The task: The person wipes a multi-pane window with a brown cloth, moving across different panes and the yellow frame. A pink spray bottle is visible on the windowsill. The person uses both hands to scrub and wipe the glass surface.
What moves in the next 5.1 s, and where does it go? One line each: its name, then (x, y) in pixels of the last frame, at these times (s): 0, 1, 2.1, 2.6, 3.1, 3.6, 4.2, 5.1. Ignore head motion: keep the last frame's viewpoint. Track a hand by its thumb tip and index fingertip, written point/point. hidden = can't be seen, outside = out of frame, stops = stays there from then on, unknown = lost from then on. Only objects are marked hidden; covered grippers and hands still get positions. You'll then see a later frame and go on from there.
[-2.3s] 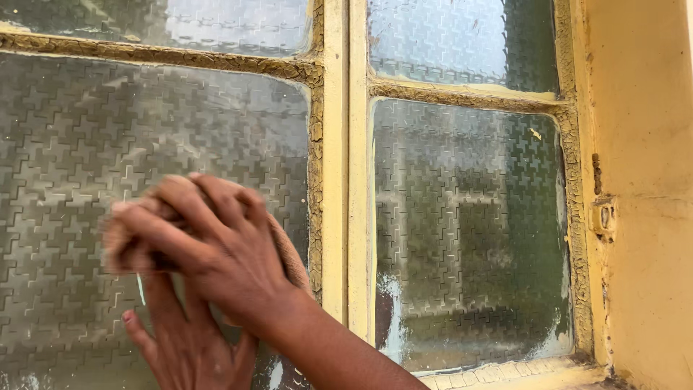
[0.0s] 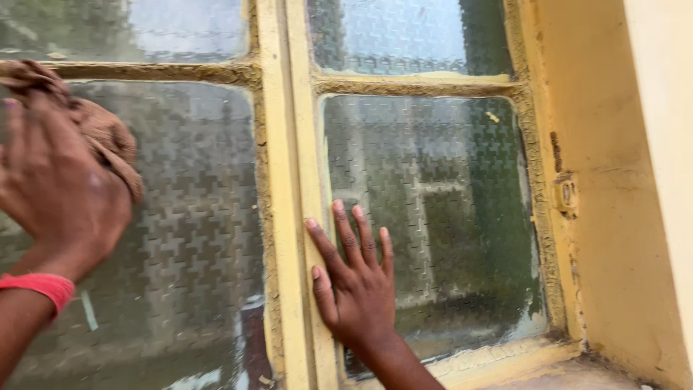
brown cloth: hidden (185, 112) (162, 160) (190, 295) (167, 135) (199, 295) (142, 169) (156, 354)
right hand: (319, 264)/(314, 221) (335, 265)/(323, 222) (338, 260)/(327, 220) (337, 269)/(327, 230) (335, 265)/(328, 225) (335, 260)/(333, 214) (338, 265)/(339, 225) (347, 283)/(356, 243)

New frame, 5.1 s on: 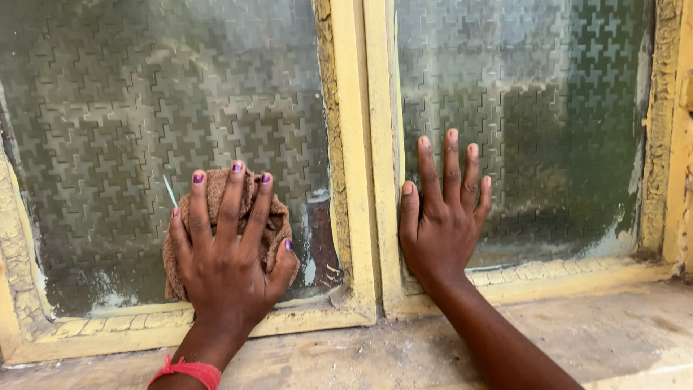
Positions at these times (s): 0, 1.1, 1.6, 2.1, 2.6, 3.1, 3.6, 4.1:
brown cloth: (227, 233) (258, 243) (255, 238) (160, 243) (155, 245) (143, 247) (140, 251) (157, 249)
left hand: (282, 242)/(267, 179) (310, 267)/(298, 196) (306, 255)/(285, 190) (185, 213)/(118, 186) (184, 223)/(122, 192) (177, 218)/(115, 190) (150, 226)/(115, 202) (151, 222)/(130, 205)
right hand: (411, 185)/(423, 142) (403, 187)/(415, 144) (404, 187)/(414, 146) (404, 191)/(416, 150) (404, 194)/(415, 153) (403, 197)/(417, 156) (358, 224)/(357, 191) (307, 259)/(296, 230)

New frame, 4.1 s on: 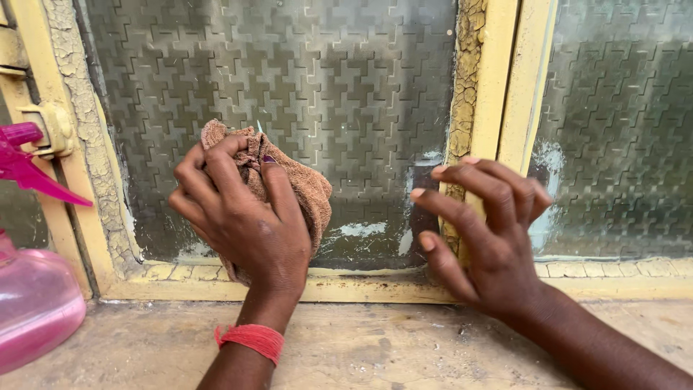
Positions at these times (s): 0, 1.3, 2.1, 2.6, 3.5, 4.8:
brown cloth: (269, 195) (269, 162) (334, 247) (289, 248) (368, 239) (291, 230)
left hand: (263, 165)/(244, 144) (203, 180)/(162, 112) (163, 172)/(141, 117) (160, 176)/(143, 122) (182, 184)/(152, 131) (181, 181)/(146, 135)
right hand: (427, 226)/(420, 193) (271, 265)/(238, 211) (345, 299)/(294, 269) (284, 294)/(241, 289) (342, 293)/(317, 278) (276, 278)/(231, 285)

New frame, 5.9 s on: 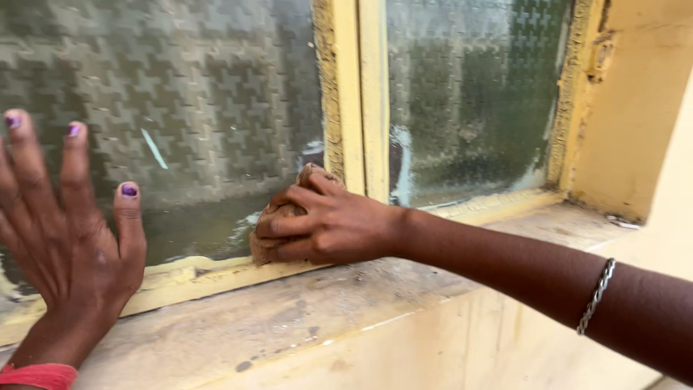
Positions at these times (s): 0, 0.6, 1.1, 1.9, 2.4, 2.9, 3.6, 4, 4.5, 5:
brown cloth: (295, 217) (293, 222) (305, 225) (375, 218) (416, 177) (390, 224) (422, 196) (410, 206) (436, 164) (486, 135)
left hand: (129, 187)/(83, 127) (238, 176)/(222, 123) (228, 180)/(211, 128) (225, 179)/(208, 128) unknown
right hand: (298, 259)/(270, 259) (283, 272)/(271, 267) (300, 264)/(273, 261) (373, 244)/(350, 239) (415, 196)/(410, 178) (394, 246)/(381, 241) (415, 211)/(412, 199) (404, 229)/(390, 224) (428, 181)/(426, 167) (475, 145)/(483, 127)

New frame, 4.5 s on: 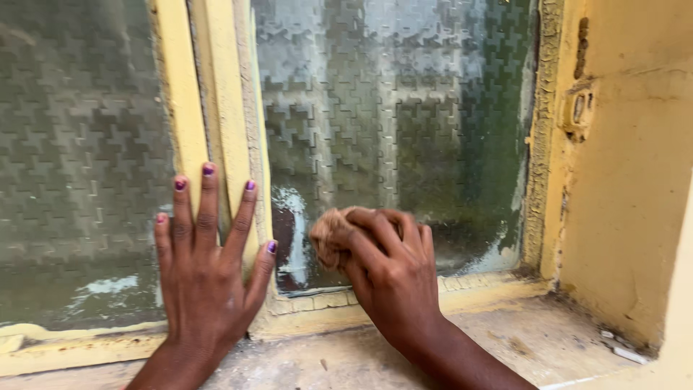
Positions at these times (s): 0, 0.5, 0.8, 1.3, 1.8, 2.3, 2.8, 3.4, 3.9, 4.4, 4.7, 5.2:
brown cloth: (352, 238) (433, 201) (383, 226) (331, 256) (312, 297) (403, 282) (388, 289) (407, 292) (524, 275) (369, 230) (324, 124) outside
left hand: (268, 246)/(251, 185) (268, 250)/(253, 193) (270, 246)/(256, 191) (264, 248)/(259, 193) (260, 250)/(251, 190) (262, 254)/(258, 197) (258, 255)/(251, 200) (273, 262)/(265, 214) (268, 252)/(262, 201) (254, 258)/(248, 200) (256, 257)/(251, 197) (261, 246)/(257, 189)
right hand: (340, 260)/(335, 242) (420, 213)/(427, 192) (372, 235)/(372, 221) (316, 283)/(307, 273) (309, 327)/(276, 331) (396, 307)/(369, 306) (390, 315)/(367, 312) (408, 307)/(379, 302) (528, 279)/(503, 257) (343, 247)/(327, 207) (289, 118)/(279, 73) outside

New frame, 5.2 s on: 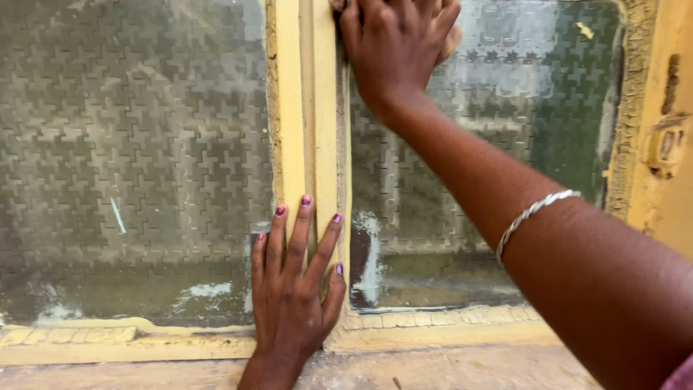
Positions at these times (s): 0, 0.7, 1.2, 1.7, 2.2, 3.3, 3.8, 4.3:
brown cloth: (401, 27) (423, 158) (517, 58) (437, 119) (452, 66) (434, 23) (475, 140) (581, 51)
left hand: (335, 268)/(337, 218) (330, 269)/(324, 221) (328, 262)/(324, 221) (324, 262)/(317, 214) (331, 262)/(314, 207) (335, 256)/(318, 202) (336, 254)/(316, 202) (338, 261)/(319, 210)
right hand: (357, 9)/outside (401, 163)/(388, 138) (506, 62)/(512, 26) (395, 93)/(418, 70) (407, 51)/(429, 38) outside (460, 128)/(479, 114) (582, 41)/(611, 11)

